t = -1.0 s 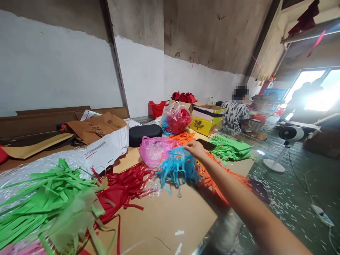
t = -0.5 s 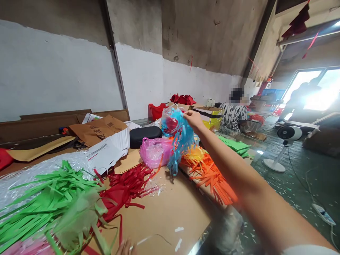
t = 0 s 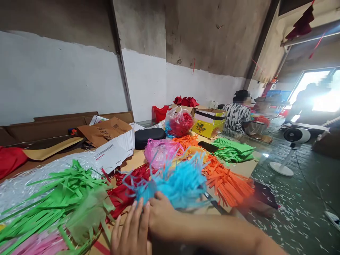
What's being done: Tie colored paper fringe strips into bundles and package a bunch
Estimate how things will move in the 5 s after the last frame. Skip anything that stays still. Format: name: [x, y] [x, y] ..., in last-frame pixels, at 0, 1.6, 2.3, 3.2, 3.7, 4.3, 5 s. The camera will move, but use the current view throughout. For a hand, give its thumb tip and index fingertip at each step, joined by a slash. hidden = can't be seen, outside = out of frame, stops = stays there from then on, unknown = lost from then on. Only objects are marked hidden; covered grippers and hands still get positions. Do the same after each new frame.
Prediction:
blue paper fringe sheet: [167, 186] [133, 222] [136, 235] [139, 234] [141, 226] [138, 230] [141, 223]
right hand: [143, 214]/[147, 213] [167, 199]/[161, 205] [160, 231]/[160, 233] [157, 217]/[158, 219] [155, 217]/[154, 217] [154, 212]/[156, 215] [154, 213]/[157, 216]

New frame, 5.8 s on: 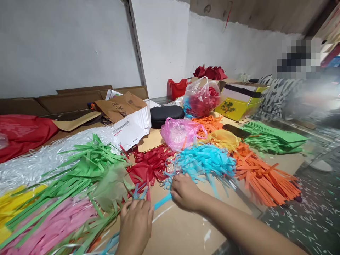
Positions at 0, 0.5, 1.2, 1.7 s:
left hand: [150, 205]/[151, 210] [152, 208]/[158, 205] [152, 210]/[158, 209] [154, 206]/[156, 211]
right hand: [172, 191]/[174, 192] [169, 196]/[169, 198] [173, 196]/[173, 199] [177, 193]/[178, 194]

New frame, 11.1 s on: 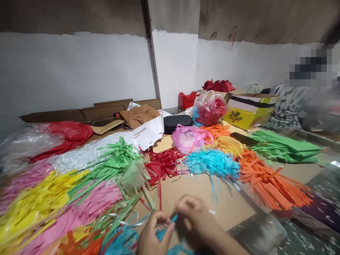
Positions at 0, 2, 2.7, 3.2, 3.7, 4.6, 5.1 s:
blue paper fringe sheet: [149, 238] [121, 213] [121, 213] [121, 213] [121, 213] hidden hidden
red paper fringe sheet: [162, 164] [162, 164] [160, 162] [159, 164] [120, 134] hidden hidden
left hand: [170, 219]/[165, 222] [164, 202]/[164, 206] [155, 181]/[152, 181] [156, 171]/[155, 167] [119, 122]/[117, 116] unknown
right hand: [182, 200]/[184, 207] [163, 167]/[165, 166] [163, 173]/[164, 173] [159, 168]/[161, 167] [151, 192]/[161, 184] [183, 208]/[185, 206] [214, 105]/[216, 101]

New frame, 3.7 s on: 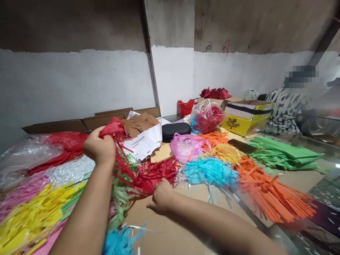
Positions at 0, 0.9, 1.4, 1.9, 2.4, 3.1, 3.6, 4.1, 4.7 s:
clear plastic bag of red paper pieces: [207, 117] [207, 117] [207, 113] [205, 117] [205, 122] [205, 125] stops
right hand: [148, 206]/[158, 197] [181, 223]/[183, 221] [210, 113]/[212, 109] [199, 124]/[200, 124] [207, 123]/[204, 125] [207, 119]/[207, 118] [207, 120]/[206, 118] [207, 119]/[207, 118] [205, 122]/[206, 123]

